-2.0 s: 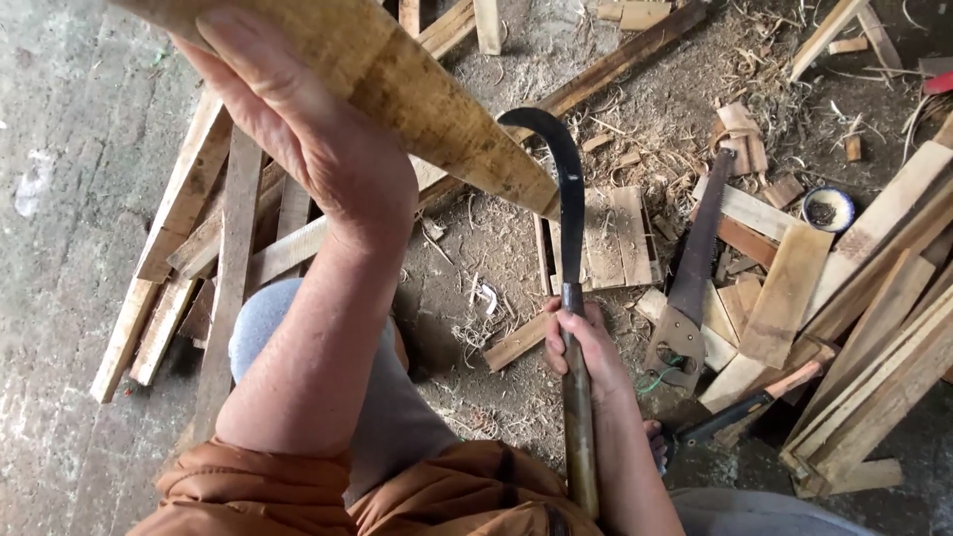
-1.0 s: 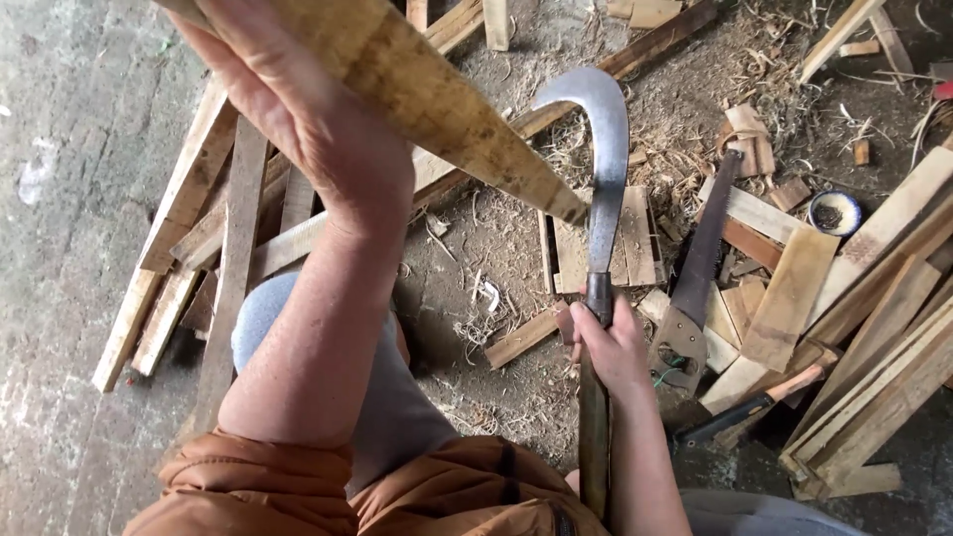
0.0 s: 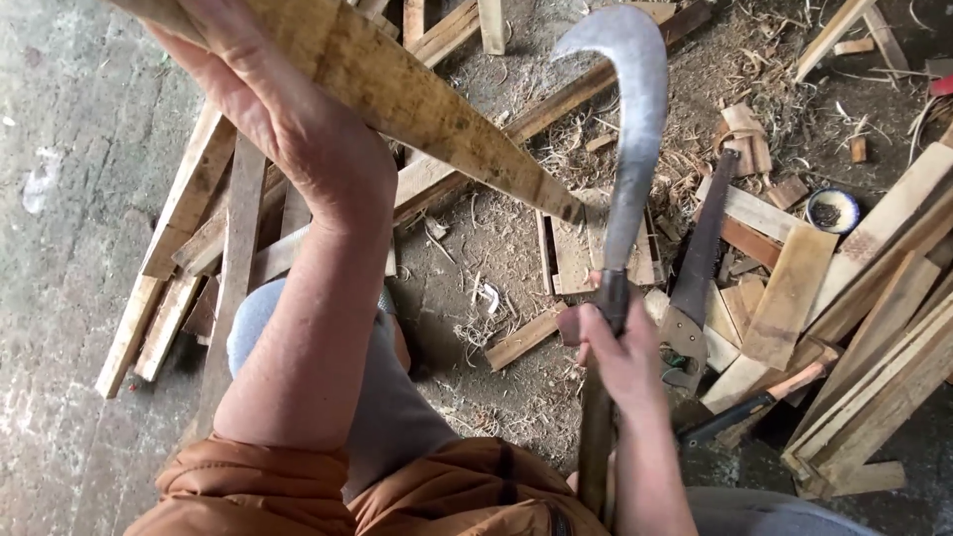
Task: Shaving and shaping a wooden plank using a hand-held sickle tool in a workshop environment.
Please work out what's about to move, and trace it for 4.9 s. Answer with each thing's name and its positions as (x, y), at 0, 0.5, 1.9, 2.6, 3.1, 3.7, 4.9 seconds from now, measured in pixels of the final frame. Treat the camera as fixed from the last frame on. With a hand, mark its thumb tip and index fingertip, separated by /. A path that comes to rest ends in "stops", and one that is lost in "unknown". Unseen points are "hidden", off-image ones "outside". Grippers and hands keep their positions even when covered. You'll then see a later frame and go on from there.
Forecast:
long wooden plank: (375, 82) (372, 84) (341, 74) (334, 66) (339, 73) (334, 71) (267, 109)
long-handled curved sickle: (614, 278) (584, 279) (590, 290) (569, 284) (576, 282) (566, 286) (564, 323)
left hand: (245, 47)/outside (276, 34)/outside (237, 15)/outside (248, 12)/outside (254, 24)/(142, 1) (260, 17)/(134, 4) (227, 80)/(237, 40)
right hand: (575, 313)/(586, 276) (560, 315)/(568, 307) (578, 302)/(564, 294) (552, 316)/(543, 296) (556, 311)/(549, 296) (544, 318)/(539, 300) (544, 343)/(542, 333)

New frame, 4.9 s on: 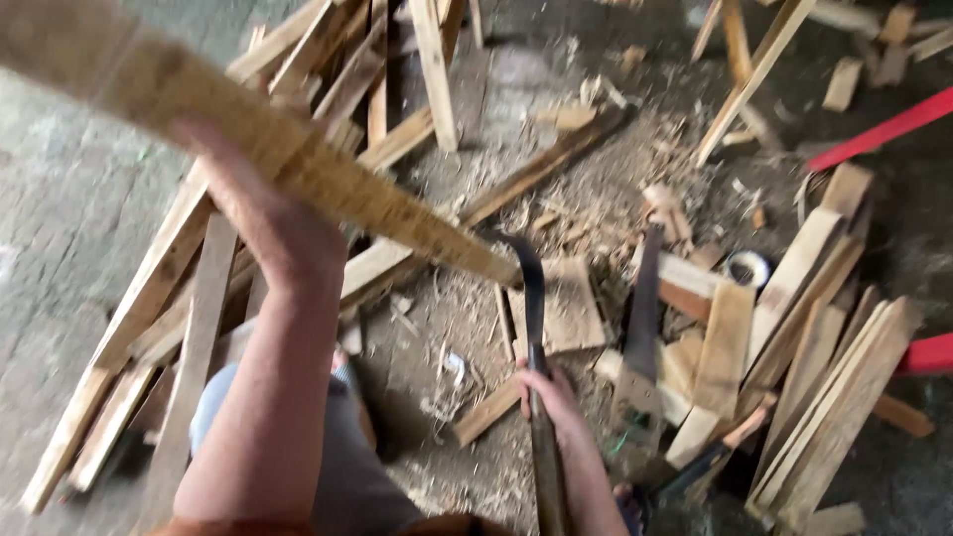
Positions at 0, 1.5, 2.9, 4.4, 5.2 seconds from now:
long wooden plank: (283, 152) (222, 142) (226, 122) (231, 132) (222, 130)
long-handled curved sickle: (536, 354) (528, 327) (555, 331) (550, 328) (534, 322)
left hand: (255, 128)/(264, 101) (134, 146)/(182, 82) (155, 105)/(214, 68) (180, 128)/(249, 102) (160, 132)/(245, 102)
right hand: (519, 374)/(517, 365) (516, 352)/(504, 333) (542, 346)/(534, 336) (532, 347)/(530, 344) (519, 353)/(515, 340)

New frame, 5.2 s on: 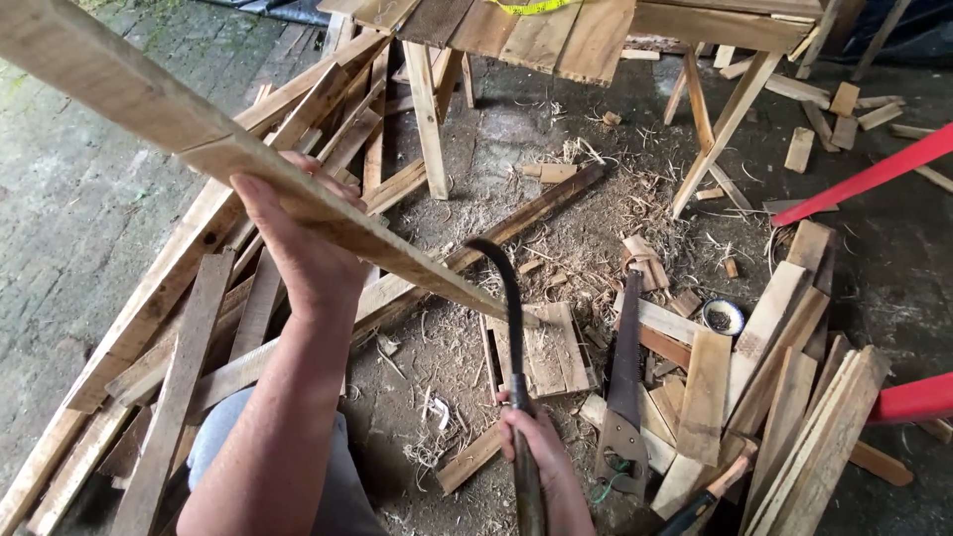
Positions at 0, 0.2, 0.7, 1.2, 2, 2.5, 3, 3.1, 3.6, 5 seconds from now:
long wooden plank: (290, 189) (289, 191) (285, 176) (288, 192) (293, 171) (316, 184) (318, 187) (325, 181) (358, 185) (389, 181)
long-handled curved sickle: (518, 383) (535, 393) (533, 394) (527, 391) (535, 394) (531, 393) (532, 392) (520, 385) (547, 394) (543, 386)
left hand: (248, 186)/(308, 170) (244, 190)/(268, 153) (325, 183)/(198, 143) (325, 158)/(192, 138) (321, 140)/(236, 106) (326, 141)/(236, 108) (326, 143)/(242, 107) (332, 141)/(306, 118) (364, 172)/(323, 105) (391, 175)/(410, 132)
right hand: (503, 413)/(499, 400) (522, 410)/(518, 404) (515, 414)/(513, 405) (508, 412)/(504, 399) (518, 412)/(513, 401) (512, 413)/(510, 402) (512, 410)/(511, 402) (503, 410)/(501, 397) (533, 410)/(529, 401) (531, 409)/(523, 395)

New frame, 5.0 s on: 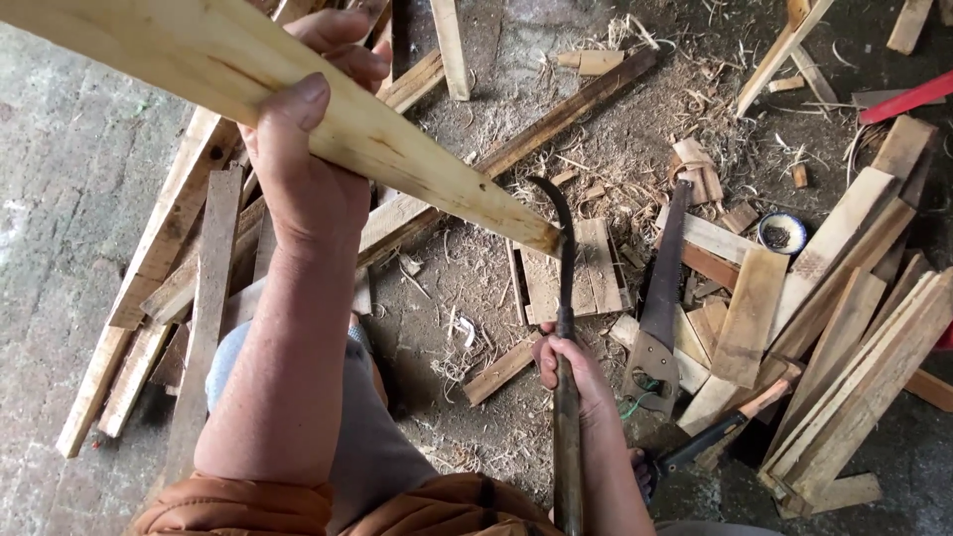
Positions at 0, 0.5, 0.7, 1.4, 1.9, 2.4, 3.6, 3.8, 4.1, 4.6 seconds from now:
long wooden plank: (320, 107) (320, 107) (322, 108) (325, 105) (321, 104) (309, 112) (339, 126) (344, 127) (350, 129) (356, 130)
long-handled curved sickle: (564, 316) (563, 313) (562, 312) (555, 304) (554, 311) (553, 315) (536, 310) (526, 297) (546, 298) (498, 306)
left hand: (319, 97)/(339, 23) (320, 89)/(336, 17) (321, 89)/(334, 22) (317, 95)/(348, 16) (309, 94)/outside (294, 92)/outside (293, 88)/(277, 20) unknown
right hand: (550, 340)/(542, 325) (552, 340)/(539, 324) (552, 340)/(540, 324) (540, 345)/(549, 330) (541, 349)/(565, 301) (539, 353)/(566, 304) (520, 342)/(540, 306) (503, 335)/(532, 301) (519, 330)/(538, 323) (482, 375)/(498, 355)

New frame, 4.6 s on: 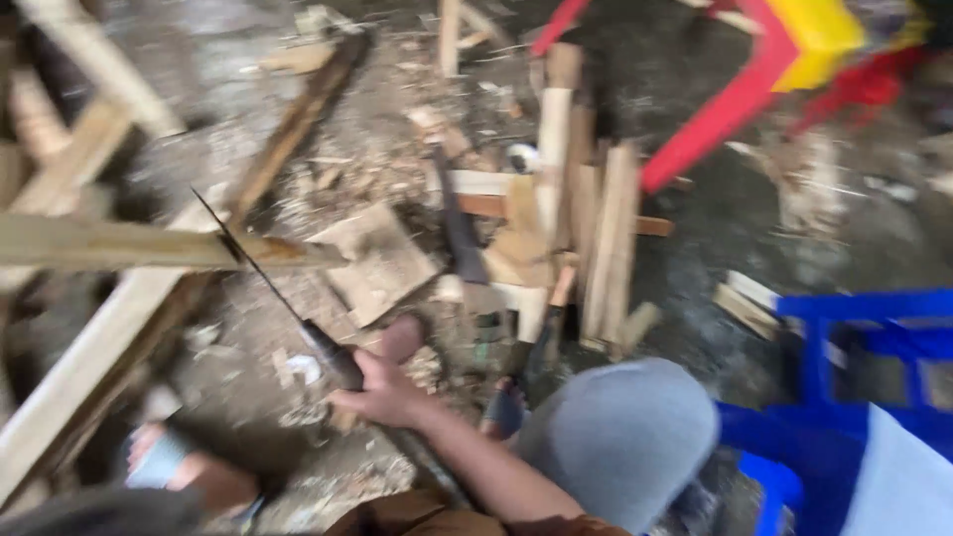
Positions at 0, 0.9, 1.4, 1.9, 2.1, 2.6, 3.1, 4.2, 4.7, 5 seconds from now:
long wooden plank: (52, 243) (115, 167) (54, 208) (65, 216) (60, 222) (63, 213) (37, 222) (32, 235) (30, 238) (46, 233)
long-handled curved sickle: (317, 337) (407, 302) (381, 329) (380, 332) (392, 331) (395, 332) (394, 331) (391, 331) (388, 333) (378, 332)
left hand: outside (154, 155)/(137, 95) outside outside outside outside outside outside outside outside
right hand: (331, 404)/(342, 379) (424, 337)/(436, 328) (401, 357)/(398, 327) (404, 363)/(405, 341) (411, 361)/(415, 348) (412, 361)/(415, 350) (412, 357)/(415, 344) (407, 361)/(414, 352) (406, 362)/(412, 353) (394, 360)/(398, 345)

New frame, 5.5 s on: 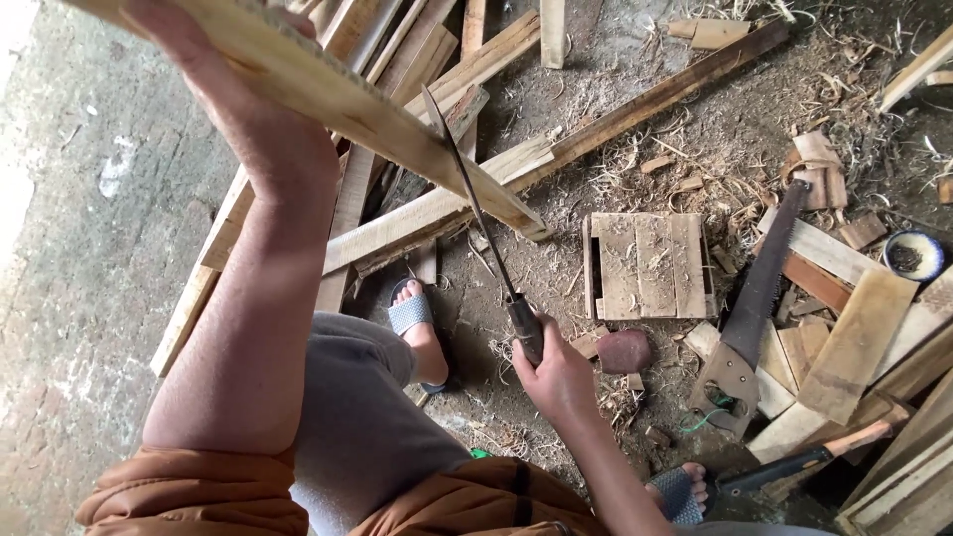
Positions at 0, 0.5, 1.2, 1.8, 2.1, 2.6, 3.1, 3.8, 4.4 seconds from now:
long wooden plank: (320, 86) (310, 78) (303, 94) (301, 91) (306, 92) (281, 98) (269, 105) (259, 123) (259, 127)
long-handled curved sickle: (518, 305) (522, 302) (525, 298) (543, 303) (518, 296) (519, 298) (516, 301) (523, 304) (543, 306)
left hand: (221, 27)/outside (236, 24)/(121, 16) (147, 74)/outside (147, 80)/outside (141, 74)/outside (136, 82)/(67, 13) (88, 106)/outside (74, 120)/(85, 21) (66, 130)/(104, 30)

